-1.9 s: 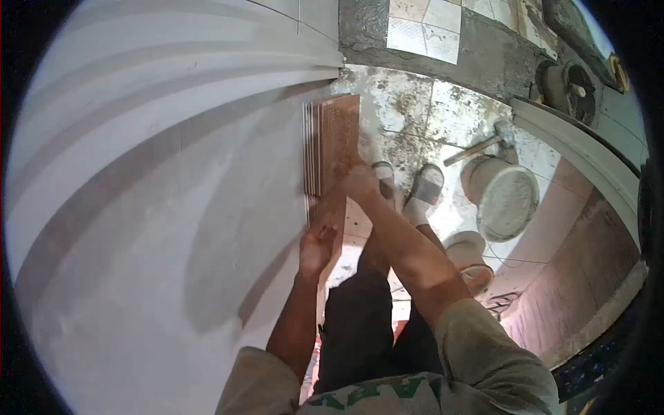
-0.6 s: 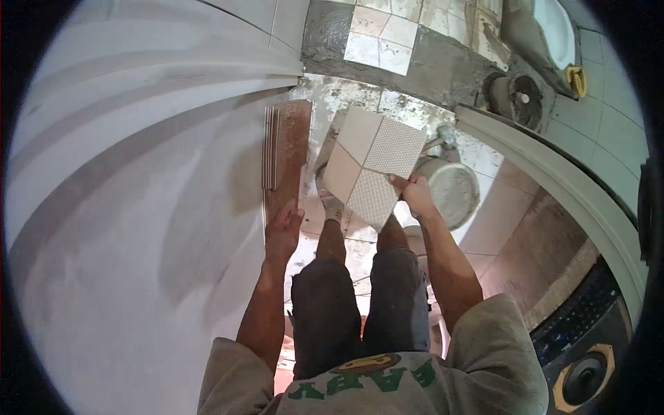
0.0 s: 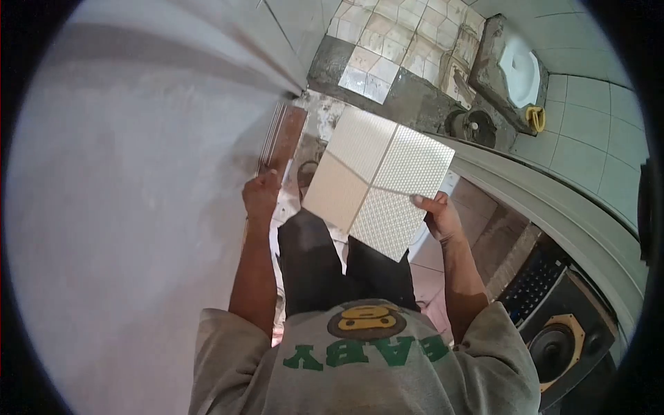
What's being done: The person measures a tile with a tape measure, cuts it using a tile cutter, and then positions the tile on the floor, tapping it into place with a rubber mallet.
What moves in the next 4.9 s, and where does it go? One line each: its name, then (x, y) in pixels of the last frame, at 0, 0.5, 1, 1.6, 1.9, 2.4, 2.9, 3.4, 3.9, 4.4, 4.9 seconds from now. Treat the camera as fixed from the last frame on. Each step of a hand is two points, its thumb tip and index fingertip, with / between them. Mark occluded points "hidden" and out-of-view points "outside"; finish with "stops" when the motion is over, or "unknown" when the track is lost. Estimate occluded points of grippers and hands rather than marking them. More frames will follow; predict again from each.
square beige patterned tile: (379, 184) (403, 208) (405, 215) (364, 244) (322, 268) (288, 308) (300, 295) (302, 269) (297, 263) (298, 253) (310, 246)
left hand: (275, 178)/(276, 189) (259, 216)/(251, 210) (251, 227)/(249, 227) (251, 261)/(244, 252) (242, 286)/(249, 290) (244, 318)/(240, 308) (247, 313)/(263, 299) (245, 303)/(264, 291) (246, 297)/(261, 284) (232, 286)/(250, 272) (245, 263)/(257, 254)
right hand: (417, 197)/(412, 193) (429, 221)/(426, 218) (440, 229)/(436, 223) (407, 257)/(407, 249) (358, 284)/(356, 271) (308, 320)/(303, 310) (326, 295)/(317, 277) (326, 249)/(324, 231) (325, 237)/(327, 226) (329, 232)/(330, 226) (337, 227)/(339, 226)

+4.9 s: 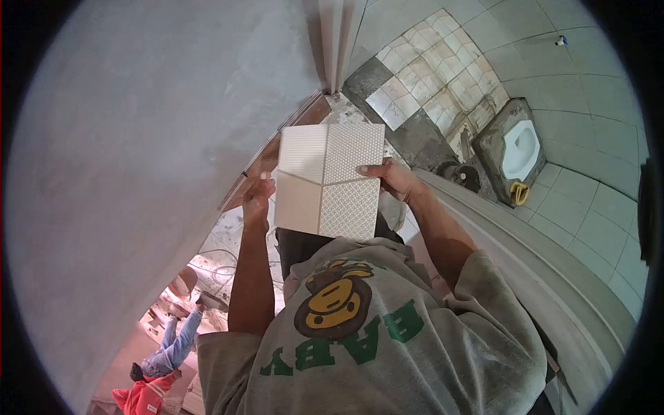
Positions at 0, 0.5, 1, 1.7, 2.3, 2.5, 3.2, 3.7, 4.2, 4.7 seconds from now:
square beige patterned tile: (328, 181) (354, 177) (336, 204) (357, 181) (360, 199) (363, 235) (301, 316) (274, 353) (267, 351) (237, 291)
left hand: (265, 176)/(272, 178) (270, 200)/(282, 209) (292, 205)/(307, 210) (339, 180)/(337, 173) (366, 188)/(367, 182) (371, 234)/(371, 228) (311, 323)/(313, 316) (287, 361)/(289, 354) (286, 357)/(286, 352) (294, 323)/(295, 318)
right hand: (361, 167)/(357, 173) (363, 191)/(356, 189) (341, 226)/(335, 222) (376, 261)/(369, 260) (279, 301)/(276, 300) (266, 303)/(263, 299) (217, 322)/(217, 318) (207, 298)/(207, 294) (239, 351)/(248, 345) (232, 290)/(234, 287)

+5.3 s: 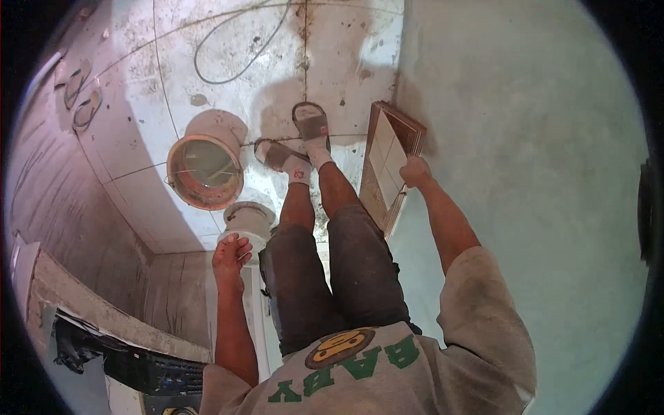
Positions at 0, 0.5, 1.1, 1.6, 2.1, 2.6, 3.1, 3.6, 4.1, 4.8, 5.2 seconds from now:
left hand: (231, 237)/(237, 238) (245, 220)/(249, 222) (238, 212)/(242, 215) (155, 258)/(166, 252) (83, 266)/(91, 261) unknown
right hand: (406, 168)/(408, 167) (399, 141)/(401, 145) (401, 143)/(413, 131) (444, 183)/(447, 174) (477, 77)/(480, 73) unknown

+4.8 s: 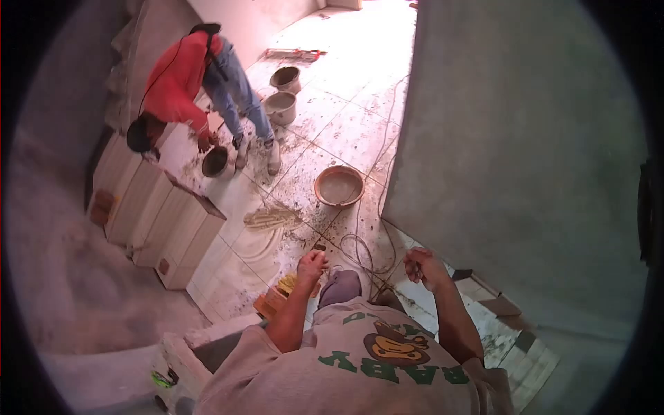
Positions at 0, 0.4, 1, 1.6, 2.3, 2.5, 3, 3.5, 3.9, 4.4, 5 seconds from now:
left hand: (324, 252)/(327, 255) (277, 236)/(281, 239) (247, 192)/(251, 195) (262, 92)/(265, 97) (303, 30)/(305, 33) (319, 11)/(321, 14) outside outside outside outside outside
right hand: (409, 255)/(408, 264) (357, 222)/(357, 230) (346, 162)/(346, 167) outside (362, 67)/(362, 71) (372, 35)/(373, 38) outside outside outside outside outside

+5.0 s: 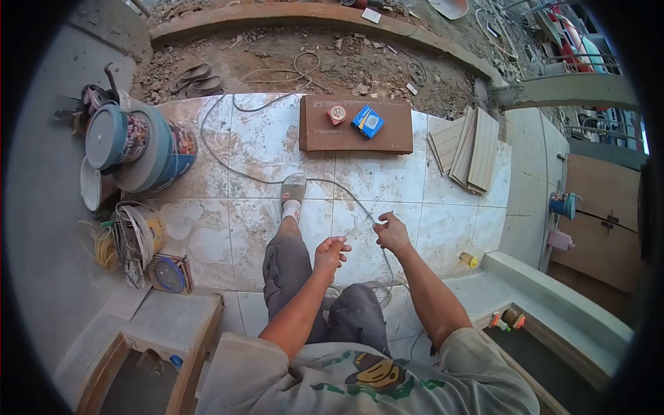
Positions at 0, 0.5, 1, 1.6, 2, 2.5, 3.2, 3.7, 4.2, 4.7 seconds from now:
red tape measure: (336, 114) (331, 113) (369, 156) (451, 377) outside outside outside outside outside outside
left hand: (343, 239)/(346, 241) (328, 191)/(331, 197) (352, 146)/(348, 138) (483, 382)/(470, 376) outside outside outside outside outside outside
right hand: (375, 226)/(379, 222) (327, 115)/(337, 103) (376, 130)/(367, 146) (468, 378)/(446, 371) outside outside outside outside outside outside

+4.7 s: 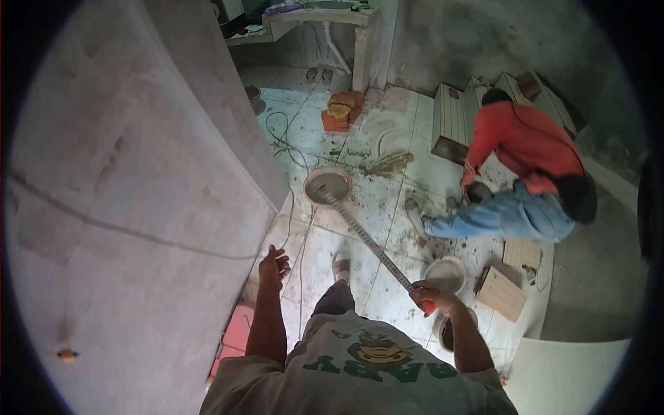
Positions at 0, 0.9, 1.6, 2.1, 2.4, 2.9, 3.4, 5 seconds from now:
red tape measure: (425, 303) (408, 87) (324, 54) (271, 50) (237, 48) (203, 61) (180, 70) hidden
left hand: (270, 245)/(283, 251) (319, 85)/(324, 90) (252, 62)/(255, 65) (206, 71)/(210, 73) (180, 67)/(183, 70) (153, 87)/(155, 88) (147, 91)/(149, 91) (162, 116)/(163, 117)
right hand: (415, 298)/(410, 291) (398, 82)/(397, 87) (318, 54)/(318, 57) (264, 52)/(264, 54) (232, 51)/(233, 53) (199, 64)/(200, 66) (177, 72)/(178, 73) (178, 123)/(178, 125)

